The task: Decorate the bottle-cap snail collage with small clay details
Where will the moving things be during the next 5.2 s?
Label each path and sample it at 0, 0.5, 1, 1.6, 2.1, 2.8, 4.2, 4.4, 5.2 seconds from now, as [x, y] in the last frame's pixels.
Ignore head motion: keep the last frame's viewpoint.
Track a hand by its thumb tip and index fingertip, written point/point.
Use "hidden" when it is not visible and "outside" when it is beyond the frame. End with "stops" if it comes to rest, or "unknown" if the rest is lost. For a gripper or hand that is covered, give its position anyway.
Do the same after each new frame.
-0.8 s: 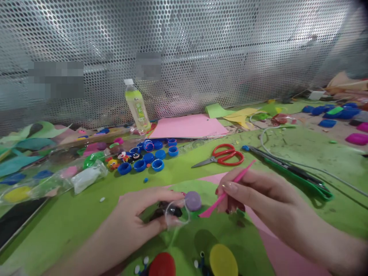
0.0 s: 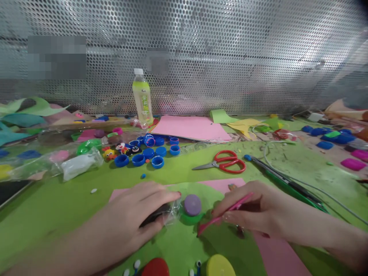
pink plastic sculpting tool: [225, 214] [232, 221] [235, 233] [226, 223] [233, 215] hidden [217, 242] stops
tiny black clay bit: [198, 236] [192, 232] [192, 233] [181, 239] hidden hidden hidden outside outside
left hand: [163, 215]/[180, 200] [165, 214]/[180, 200] [155, 208]/[178, 188] [176, 234]/[181, 237] [169, 211]/[170, 222] [180, 243]/[177, 241] [170, 237]/[178, 242] [170, 237]/[178, 244] [169, 235]/[183, 242]
right hand: [217, 217]/[207, 226] [223, 226]/[206, 234] [222, 233]/[205, 242] [213, 220]/[204, 238] [223, 217]/[209, 216] unknown

